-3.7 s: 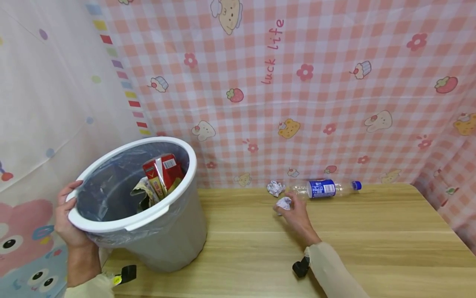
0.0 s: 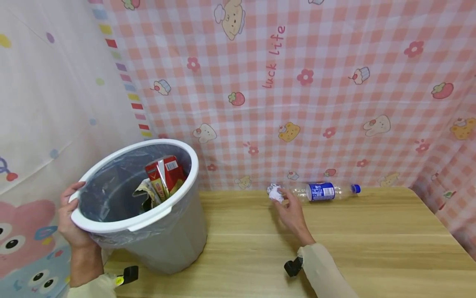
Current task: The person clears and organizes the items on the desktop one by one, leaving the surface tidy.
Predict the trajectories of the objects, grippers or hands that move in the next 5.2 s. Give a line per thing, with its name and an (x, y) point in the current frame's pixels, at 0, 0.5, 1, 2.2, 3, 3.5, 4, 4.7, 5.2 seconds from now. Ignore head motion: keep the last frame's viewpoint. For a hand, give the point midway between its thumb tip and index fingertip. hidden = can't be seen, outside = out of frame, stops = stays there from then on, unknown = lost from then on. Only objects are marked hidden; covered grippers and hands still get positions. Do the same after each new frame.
crumpled white paper ball: (276, 195) (268, 184) (254, 173) (183, 155) (167, 162) (165, 164) hidden hidden hidden
right hand: (272, 192) (265, 183) (251, 174) (184, 156) (169, 162) (167, 164) (168, 165) (192, 162) (215, 168)

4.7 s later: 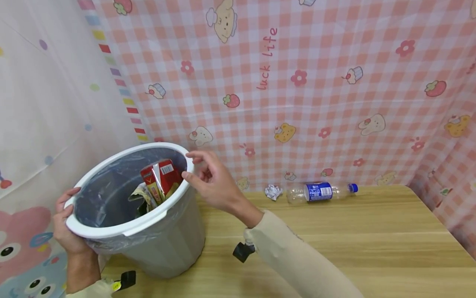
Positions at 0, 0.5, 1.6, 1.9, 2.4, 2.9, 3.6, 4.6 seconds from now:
crumpled white paper ball: (273, 192) (273, 192) (273, 192) (269, 189) (268, 194) (269, 200) (271, 204) (270, 205)
right hand: (186, 164) (211, 171) (261, 182) (265, 186) (264, 192) (266, 197) (268, 201) (268, 201)

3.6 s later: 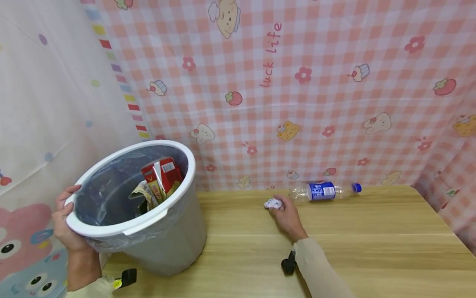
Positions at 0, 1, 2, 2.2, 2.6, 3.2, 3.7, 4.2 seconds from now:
crumpled white paper ball: (273, 204) (273, 205) (263, 189) (260, 186) (254, 178) (235, 168) (203, 160) (171, 163)
right hand: (269, 200) (269, 200) (260, 186) (257, 181) (252, 175) (236, 164) (207, 157) (178, 159)

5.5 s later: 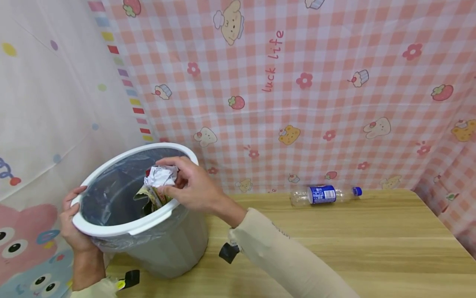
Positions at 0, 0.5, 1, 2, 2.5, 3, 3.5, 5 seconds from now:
right hand: (160, 176) (161, 177) (164, 174) (216, 174) (239, 177) (267, 179) (308, 177) (324, 190)

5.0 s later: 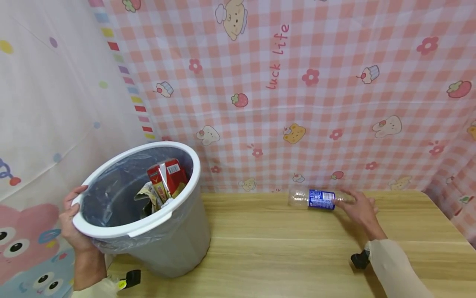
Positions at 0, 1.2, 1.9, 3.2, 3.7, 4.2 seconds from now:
clear plastic bottle with blue label and cap: (323, 199) (323, 201) (323, 201) (307, 190) (297, 182) (288, 174)
right hand: (330, 191) (331, 200) (332, 200) (318, 187) (308, 180) (301, 172)

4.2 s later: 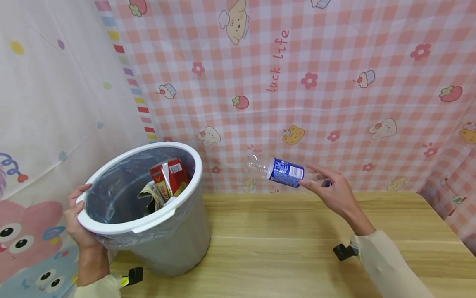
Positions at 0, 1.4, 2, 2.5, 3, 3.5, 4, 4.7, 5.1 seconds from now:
clear plastic bottle with blue label and cap: (288, 173) (214, 154) (167, 163) (150, 175) (135, 188) (140, 191) (138, 186) stops
right hand: (299, 172) (233, 149) (191, 154) (175, 164) (165, 173) (162, 176) (165, 169) (168, 171) (175, 171)

